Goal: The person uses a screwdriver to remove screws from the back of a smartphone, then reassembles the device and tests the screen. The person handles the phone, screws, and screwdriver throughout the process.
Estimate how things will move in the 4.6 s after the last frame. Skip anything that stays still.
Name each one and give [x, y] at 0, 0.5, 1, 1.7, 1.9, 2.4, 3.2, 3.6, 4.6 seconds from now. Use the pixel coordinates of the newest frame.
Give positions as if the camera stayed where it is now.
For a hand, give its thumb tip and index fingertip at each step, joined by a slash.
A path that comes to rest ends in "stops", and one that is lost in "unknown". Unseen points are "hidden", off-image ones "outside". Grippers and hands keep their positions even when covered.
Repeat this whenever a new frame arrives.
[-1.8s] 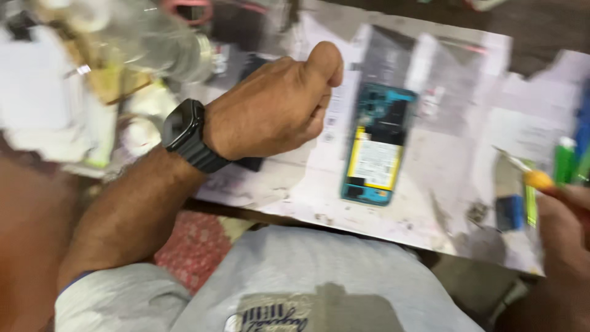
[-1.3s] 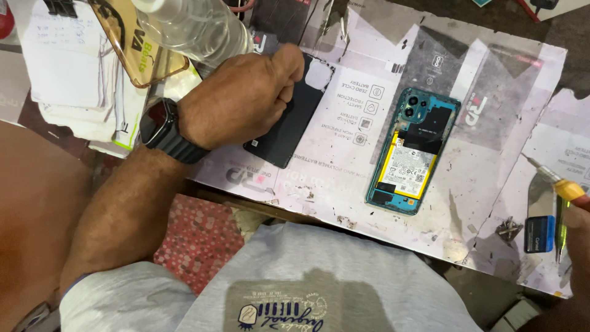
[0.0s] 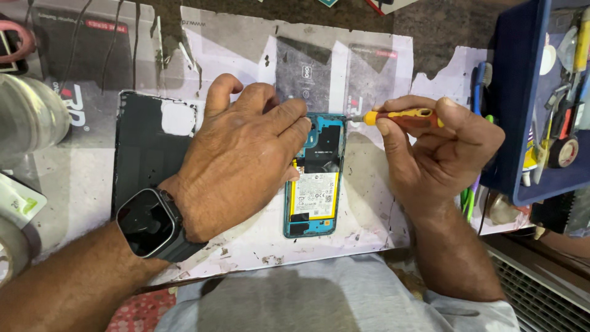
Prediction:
yellow and red screwdriver: [395, 118] [393, 118] [383, 121] [378, 120] [379, 119] [378, 123] [366, 121] [372, 121] [373, 125]
right hand: [386, 121]/[448, 106] [384, 121]/[440, 106] [390, 129]/[415, 112] [388, 126]/[402, 101] [388, 125]/[401, 101] [373, 143]/[376, 91] [367, 125]/[364, 91] [363, 141]/[366, 106] [369, 136]/[366, 98]

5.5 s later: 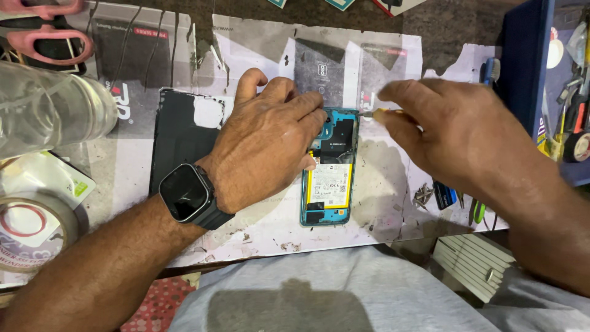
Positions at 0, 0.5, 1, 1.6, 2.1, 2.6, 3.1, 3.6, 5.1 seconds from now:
yellow and red screwdriver: [389, 113] [389, 119] [392, 119] [393, 120] [393, 120] [390, 121] [383, 121] [371, 109] [368, 113]
right hand: [382, 124]/[388, 97] [389, 129]/[388, 115] [394, 130]/[395, 115] [396, 130]/[399, 116] [391, 129]/[396, 118] [392, 135]/[393, 121] [385, 132]/[386, 120] [364, 127]/[372, 93] [378, 108]/[384, 92]

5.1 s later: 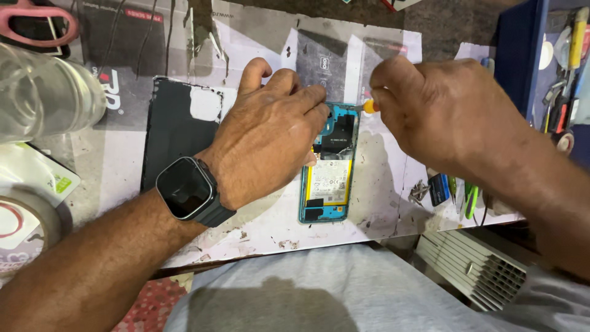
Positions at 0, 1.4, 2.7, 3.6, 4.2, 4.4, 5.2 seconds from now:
yellow and red screwdriver: [373, 106] [379, 111] [379, 110] [376, 115] [375, 113] [386, 118] [351, 141]
left hand: [313, 163]/[321, 112] [313, 165]/[325, 112] [314, 165]/[323, 113] [312, 166]/[324, 113] [313, 166]/[323, 113] [314, 169]/[322, 118] [266, 143]/[258, 148]
right hand: [383, 101]/[390, 85] [381, 126]/[376, 100] [380, 117]/[386, 88] [385, 124]/[369, 101] [390, 128]/[382, 111] [392, 131]/[389, 117] [365, 156]/[367, 143]

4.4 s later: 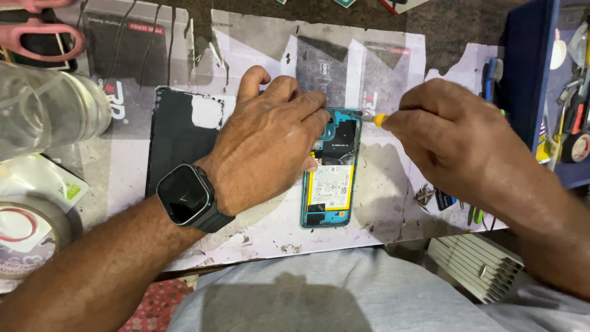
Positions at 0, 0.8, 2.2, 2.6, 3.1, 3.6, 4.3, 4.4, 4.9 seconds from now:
yellow and red screwdriver: [385, 121] [352, 144] [380, 134] [363, 126] [346, 125] [351, 126] [349, 119] [352, 118] [357, 113]
left hand: [315, 171]/[322, 121] [266, 147]/[259, 151] [315, 177]/[321, 130] [315, 172]/[321, 122] [315, 168]/[319, 120] [314, 165]/[316, 123] [314, 166]/[311, 122] [316, 167]/[313, 125] [313, 171]/[317, 124]
right hand: [392, 133]/[389, 119] [365, 159]/[366, 145] [379, 145]/[385, 128] [378, 147]/[368, 127] [355, 131]/[361, 119] [353, 128]/[365, 113] [345, 128]/[356, 105] [365, 124]/[365, 114] [355, 128]/[365, 98]

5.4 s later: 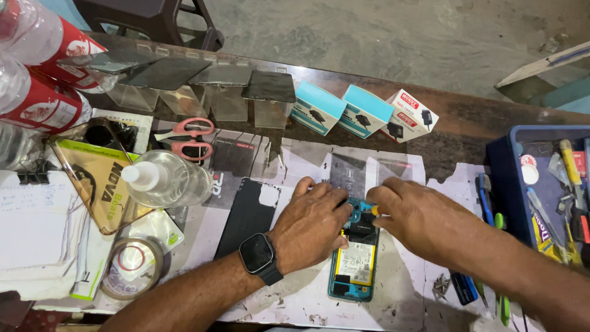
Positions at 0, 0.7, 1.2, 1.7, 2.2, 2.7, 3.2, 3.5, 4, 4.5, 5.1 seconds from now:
yellow and red screwdriver: [377, 211] [376, 212] [378, 211] [383, 211] [383, 213] [379, 212] [381, 214] [384, 213] [375, 212] [395, 218] [396, 215]
right hand: [376, 226]/[368, 200] [383, 221]/[379, 204] [380, 217]/[384, 197] [383, 229]/[379, 199] [386, 220]/[385, 210] [381, 225]/[386, 204] [388, 229]/[379, 201] [382, 224]/[380, 198] [388, 230]/[378, 210] [402, 229]/[400, 216] [399, 224]/[399, 213]

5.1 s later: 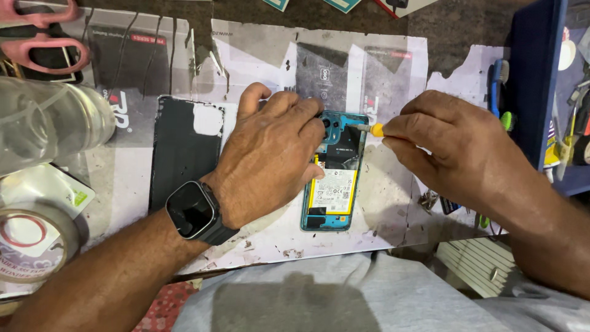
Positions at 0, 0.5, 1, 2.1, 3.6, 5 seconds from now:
yellow and red screwdriver: [383, 131] [371, 123] [404, 96] [379, 118] [369, 123] [369, 122]
left hand: [318, 179]/[316, 134] [319, 178]/[317, 133] [320, 172]/[316, 129] [322, 172]/[317, 129] [321, 178]/[313, 134] [319, 178]/[323, 114]
right hand: [387, 144]/[389, 128] [385, 136]/[369, 120] [407, 102]/[418, 90] [391, 142]/[391, 123] [376, 123]/[376, 104] [372, 136]/[377, 112]

